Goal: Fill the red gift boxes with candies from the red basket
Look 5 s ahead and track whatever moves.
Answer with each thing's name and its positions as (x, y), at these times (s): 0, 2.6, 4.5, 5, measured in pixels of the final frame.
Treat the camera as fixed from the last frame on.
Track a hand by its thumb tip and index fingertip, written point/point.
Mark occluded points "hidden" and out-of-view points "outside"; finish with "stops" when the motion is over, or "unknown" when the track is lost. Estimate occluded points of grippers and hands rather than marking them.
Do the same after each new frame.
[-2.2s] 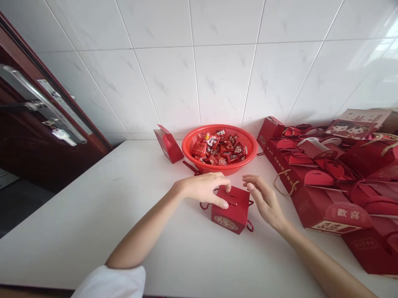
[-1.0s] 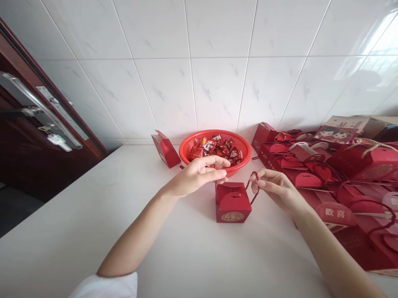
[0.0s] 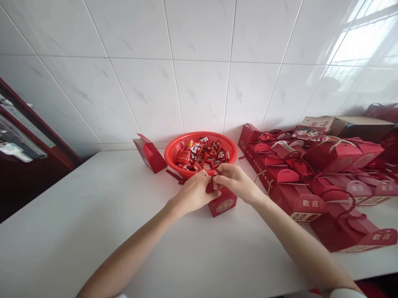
left hand: (220, 189)/(214, 191) (213, 180)/(215, 168) (141, 141)/(148, 136) (146, 140)/(151, 135)
right hand: (213, 178)/(220, 178) (265, 194)/(258, 191) (209, 250)/(207, 253) unknown

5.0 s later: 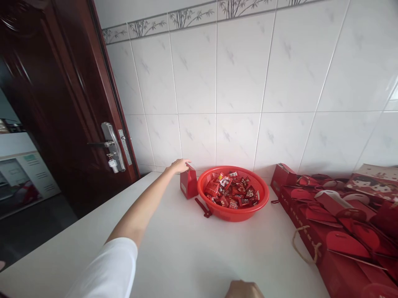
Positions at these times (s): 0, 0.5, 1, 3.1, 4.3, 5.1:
red gift box with oval window: (188, 182) (183, 179) (230, 252) (228, 248) stops
left hand: (187, 168)/(191, 164) (181, 164)/(182, 167) (229, 220)/(216, 221) (226, 211)/(231, 206) (241, 186)/(241, 174) (240, 186)/(238, 180)

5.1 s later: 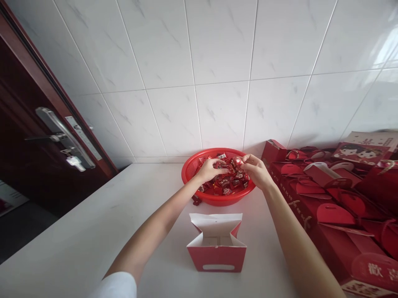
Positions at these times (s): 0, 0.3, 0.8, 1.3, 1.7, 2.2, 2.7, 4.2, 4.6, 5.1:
handful of red-wrapped candies: (239, 162) (232, 167) (238, 163) (241, 160) (239, 158) (246, 155) (247, 156) (254, 153) stops
small red and white wrapped candy: hidden hidden hidden hidden hidden hidden hidden hidden (207, 177) (206, 166)
left hand: (229, 171)/(227, 164) (228, 176)/(230, 163) (228, 182)/(228, 178) (229, 172)/(234, 171) (227, 167)/(226, 155) (208, 188)/(212, 189) (205, 178)/(213, 176) (201, 179)/(210, 175) (203, 186)/(212, 176) (206, 163)/(208, 156)
right hand: (238, 165)/(244, 163) (230, 176)/(232, 168) (231, 168)/(233, 163) (234, 162)/(236, 160) (229, 162)/(231, 158) (235, 160)/(238, 155) (235, 161)/(237, 155) (243, 157)/(246, 152) (244, 157)/(246, 152) (241, 159)/(243, 154)

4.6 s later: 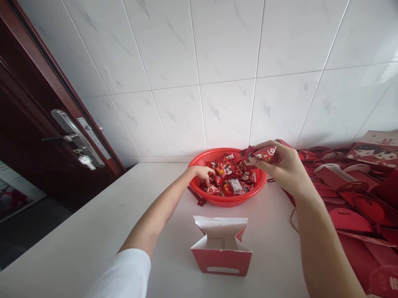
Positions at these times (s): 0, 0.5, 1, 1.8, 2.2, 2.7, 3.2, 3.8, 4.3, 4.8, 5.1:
red gift box with oval window: (221, 248) (221, 248) (221, 248) (218, 217) (220, 219) (221, 220) (221, 220) (221, 221) (223, 222) (222, 219) (223, 216)
handful of red-wrapped candies: (261, 154) (258, 155) (252, 169) (241, 167) (231, 173) (230, 180) (227, 177) (221, 188) hidden hidden hidden
small red and white wrapped candy: (211, 177) (210, 166) (215, 232) (216, 195) hidden hidden hidden hidden hidden hidden hidden
left hand: (208, 186)/(216, 176) (210, 163)/(212, 157) (214, 233)/(228, 228) (220, 195)/(224, 189) (216, 199)/(222, 171) (217, 205)/(221, 165) (218, 205)/(222, 165) (218, 207)/(223, 168) (218, 210)/(224, 171) (218, 198)/(224, 177) (216, 202)/(221, 180)
right hand: (250, 158)/(252, 153) (247, 160)/(249, 155) (236, 178)/(241, 169) (230, 177)/(234, 168) (224, 183)/(223, 178) (225, 188)/(220, 185) (215, 187)/(221, 179) (214, 199)/(217, 197) (217, 199)/(216, 206) (229, 202)/(228, 177) (230, 200)/(235, 199)

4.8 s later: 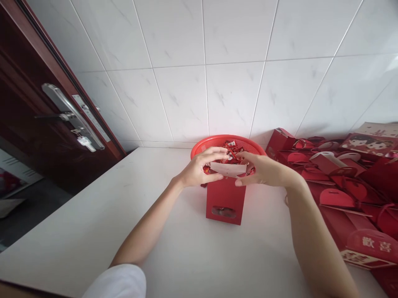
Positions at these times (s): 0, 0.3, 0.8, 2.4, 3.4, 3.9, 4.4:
red gift box with oval window: (226, 196) (227, 194) (228, 182) (232, 182) hidden hidden hidden
left hand: (224, 177)/(231, 159) (221, 181)/(226, 162) (219, 156)/(219, 147) (217, 155)/(218, 147) (225, 169)/(226, 171) stops
right hand: (234, 181)/(232, 160) (235, 180)/(239, 179) (236, 157)/(238, 158) (239, 152)/(236, 155) unknown

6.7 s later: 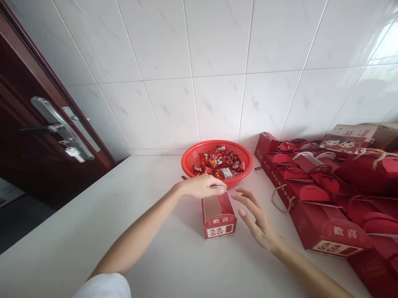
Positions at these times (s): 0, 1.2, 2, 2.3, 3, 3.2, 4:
red gift box with double-happiness label: (218, 215) (215, 213) (205, 215) stops
left hand: (224, 191)/(227, 192) (202, 230)/(215, 188) (201, 196)/(206, 183) (216, 161)/(219, 158) (218, 164)/(224, 147) (219, 162)/(226, 152) (225, 153)/(225, 147)
right hand: (241, 209)/(231, 198) (235, 208)/(238, 205) (242, 185)/(237, 186) (228, 149)/(229, 151) (224, 157)/(222, 148) (225, 158)/(221, 154) (227, 148)/(233, 151)

